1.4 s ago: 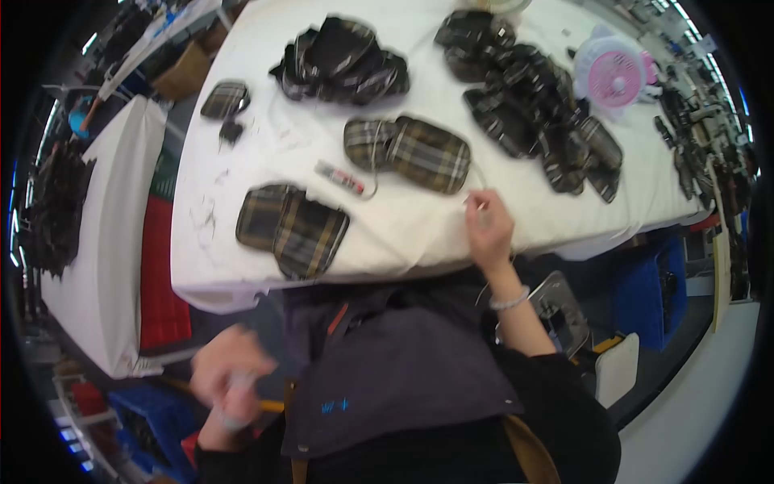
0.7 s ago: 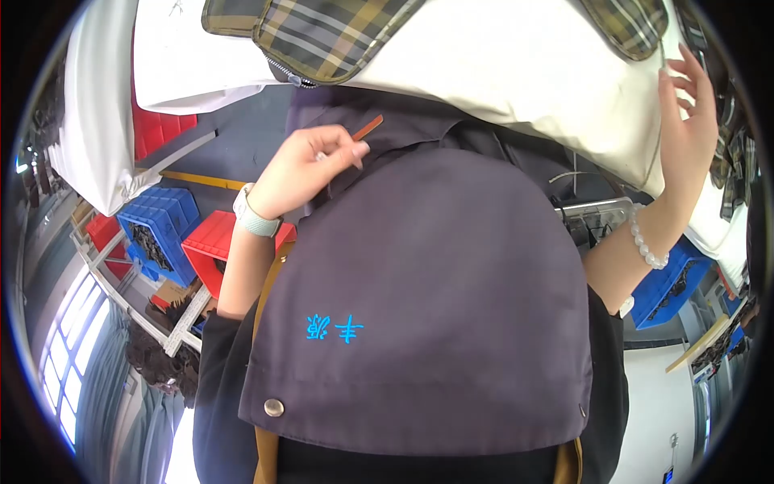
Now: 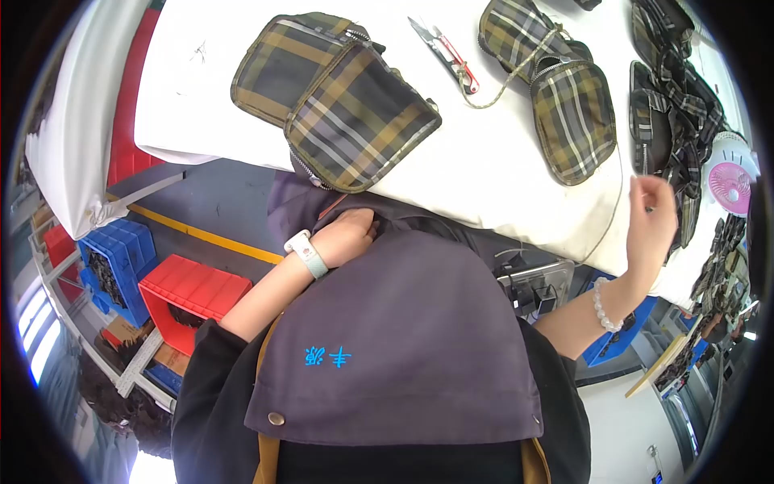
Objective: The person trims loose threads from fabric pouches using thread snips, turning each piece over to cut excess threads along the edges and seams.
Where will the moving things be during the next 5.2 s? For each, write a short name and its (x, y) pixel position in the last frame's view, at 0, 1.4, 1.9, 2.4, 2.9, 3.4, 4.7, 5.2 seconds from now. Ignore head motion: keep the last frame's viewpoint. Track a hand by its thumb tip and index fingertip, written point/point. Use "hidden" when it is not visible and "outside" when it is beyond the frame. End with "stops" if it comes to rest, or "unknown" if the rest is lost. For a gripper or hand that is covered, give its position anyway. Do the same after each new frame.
olive plaid zippered pouch: (360, 119) (360, 119) (373, 125) (359, 122) (346, 123) (372, 137) (331, 127) (331, 127)
red-handled thread snips: (447, 57) hidden (440, 42) (427, 68) (423, 71) (422, 63) (463, 87) (458, 87)
left hand: (377, 230)/(366, 227) (252, 174)/(307, 176) (323, 171)/(312, 183) (321, 127)/(293, 111) (296, 74)/(289, 67) (370, 111)/(363, 84) (412, 171)/(388, 105) (397, 157)/(380, 160)
right hand: (636, 182)/(639, 181) (377, 41)/(408, 59) (402, 42)/(415, 68) (390, 94)/(409, 96) (395, 86)/(425, 100) (394, 76)/(423, 98) (441, 105)/(446, 91) (435, 86)/(446, 73)

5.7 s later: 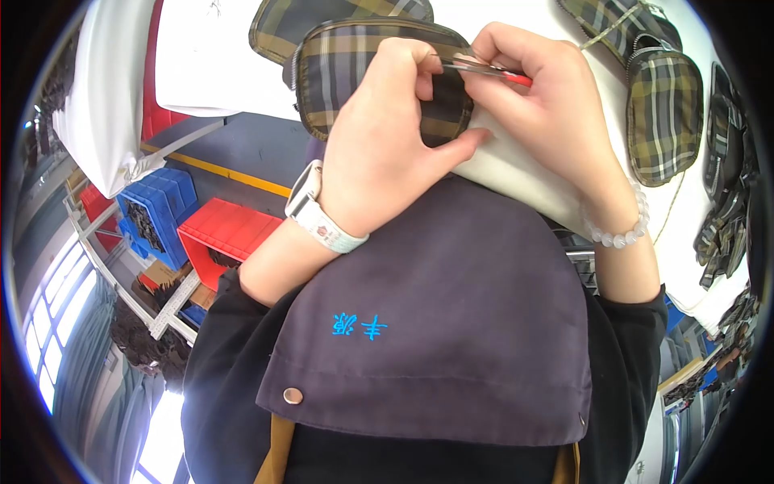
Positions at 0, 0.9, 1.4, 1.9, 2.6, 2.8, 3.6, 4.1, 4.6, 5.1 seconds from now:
olive plaid zippered pouch: (377, 73) (444, 111) (437, 117) (445, 121) (446, 120) (448, 120) (453, 95) (464, 83) (469, 82) (480, 87)
red-handled thread snips: (486, 69) (538, 37) (587, 94) (516, 181) (523, 169) (543, 135) (605, 172) (552, 128) (552, 130) (529, 191)
left hand: (464, 130)/(434, 65) (461, 156)/(493, 90) (457, 156)/(490, 95) (464, 160)/(498, 101) (454, 157)/(494, 96) (458, 161)/(492, 94) (387, 81)/(369, 48) (464, 157)/(470, 145) (478, 149)/(467, 143) (465, 142)/(465, 139)
right hand: (475, 69)/(488, 67) (506, 33)/(534, 12) (565, 100)/(582, 62) (498, 183)/(515, 158) (503, 171)/(516, 145) (543, 153)/(534, 135) (624, 165)/(593, 123) (542, 129)/(548, 102) (540, 128)/(547, 104) (509, 191)/(531, 176)

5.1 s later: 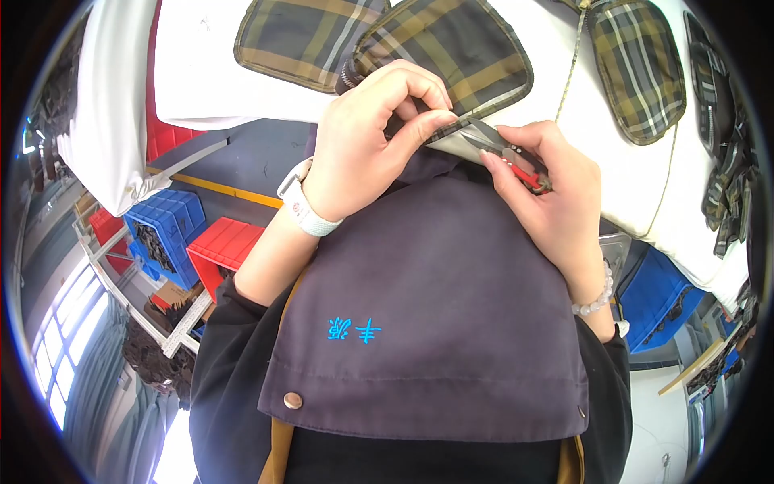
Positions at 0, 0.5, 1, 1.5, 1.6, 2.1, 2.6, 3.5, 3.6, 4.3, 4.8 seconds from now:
olive plaid zippered pouch: (445, 63) (445, 62) (445, 62) (445, 56) (446, 56) (444, 56) (446, 58) (438, 65) (438, 65) (389, 35) (421, 67)
red-handled thread snips: (508, 156) (501, 151) (522, 149) (520, 136) (521, 136) (521, 143) (521, 143) (536, 147) (537, 145) (648, 133) (615, 111)
left hand: (436, 116)/(435, 111) (453, 136)/(434, 127) (450, 131)/(450, 117) (469, 115)/(461, 108) (471, 109)/(460, 103) (468, 122)/(458, 112) (465, 106)/(458, 104) outside (187, 26)/(178, 23) (449, 175)/(485, 149) (364, 98)/(346, 53)
right hand: (488, 159)/(508, 140) (489, 150)/(502, 141) (506, 144)/(522, 139) (508, 134)/(524, 129) (508, 134)/(524, 129) (507, 140)/(524, 133) (506, 143)/(524, 133) (518, 151)/(529, 133) (519, 153)/(529, 132) (651, 138)/(650, 105) (605, 118)/(616, 86)

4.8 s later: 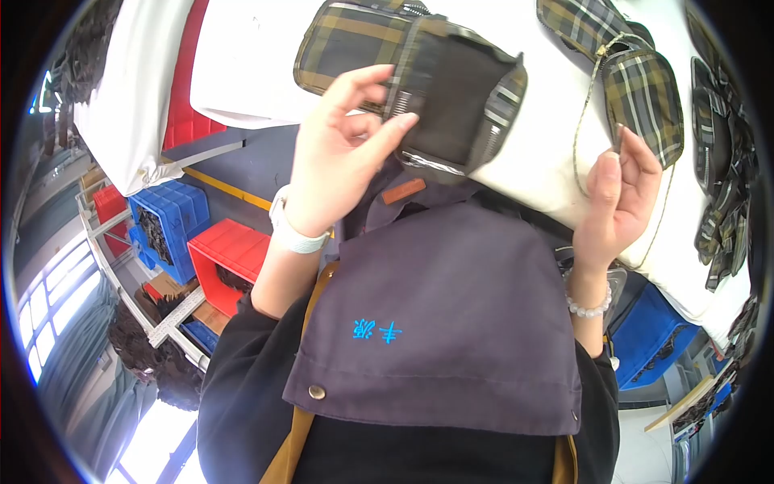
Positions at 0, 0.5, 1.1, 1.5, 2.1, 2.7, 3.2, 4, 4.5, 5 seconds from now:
olive plaid zippered pouch: (457, 99) (510, 147) stops
red-handled thread snips: (618, 151) (537, 143) (518, 153) (523, 149) (521, 147) (520, 152) (536, 145) (510, 158) stops
left hand: (408, 119)/(396, 77) (466, 138)/(458, 134) (470, 129)/(463, 135) (464, 125)/(466, 130) (466, 122)/(471, 133) (468, 119)/(470, 131) (470, 120)/(472, 130) (464, 134)/(471, 134) stops
right hand: (609, 157)/(621, 129) (517, 148)/(537, 119) (502, 152)/(514, 137) (507, 149)/(523, 132) (503, 151)/(516, 130) (500, 155)/(514, 132) (518, 150)/(535, 136) (494, 162)/(513, 149) (490, 159)/(515, 143) (495, 161)/(517, 145)

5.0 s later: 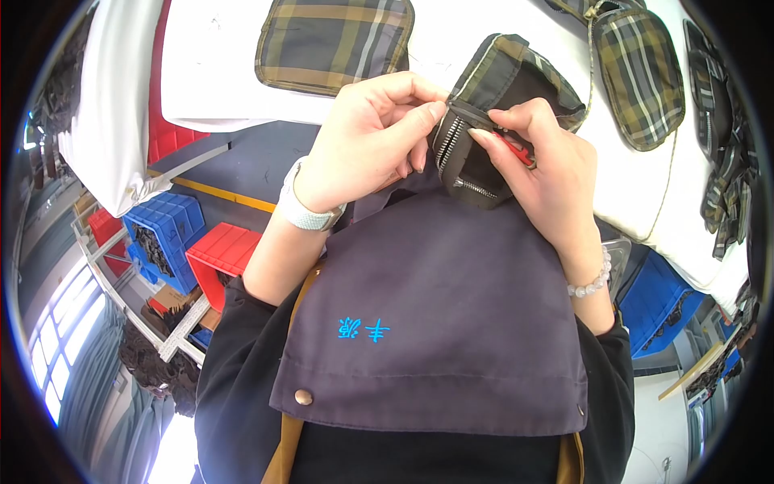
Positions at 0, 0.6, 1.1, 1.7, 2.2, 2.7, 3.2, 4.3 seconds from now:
red-handled thread snips: (496, 129) (499, 134) (499, 133) (488, 126) (519, 116) (512, 138) (502, 132) (512, 93)
left hand: (440, 107)/(450, 110) (438, 110)/(439, 115) (436, 106)/(443, 112) (443, 106)/(447, 112) (449, 112)/(451, 111) (445, 112)/(454, 114) (444, 113)/(451, 114) (439, 102)/(443, 88)
right hand: (484, 137)/(506, 118) (480, 136)/(505, 124) (480, 134)/(504, 121) (485, 131)/(508, 120) (497, 133)/(530, 105) (489, 143)/(516, 129) (476, 138)/(506, 122) (495, 102)/(506, 73)

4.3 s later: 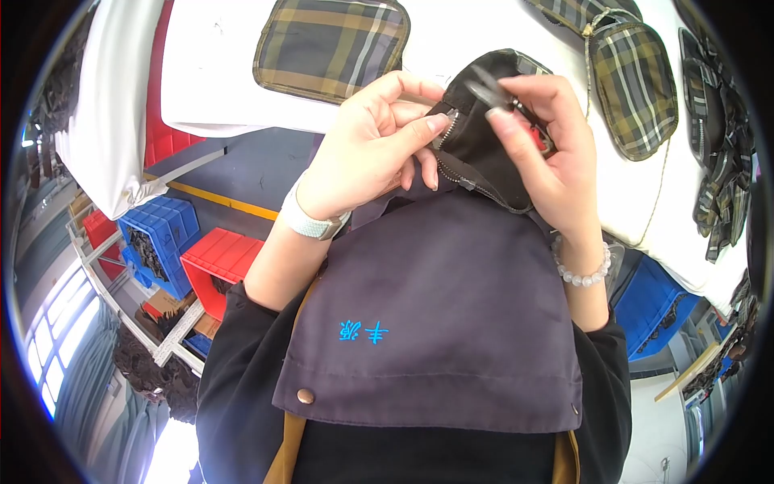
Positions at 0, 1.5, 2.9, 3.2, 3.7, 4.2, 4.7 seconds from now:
red-handled thread snips: (510, 106) (494, 122) (503, 110) (500, 92) (527, 86) (574, 143) (559, 139)
left hand: (440, 114)/(444, 100) (433, 119)/(441, 101) (429, 123)/(439, 98) (460, 126)/(459, 122) (451, 112)/(452, 122) (456, 118)/(453, 121) (456, 119)/(455, 118)
right hand: (494, 115)/(505, 87) (479, 129)/(494, 112) (484, 118)/(498, 95) (492, 112)/(499, 83) (526, 103)/(516, 83) (560, 140)/(561, 113) (563, 145)/(558, 125)

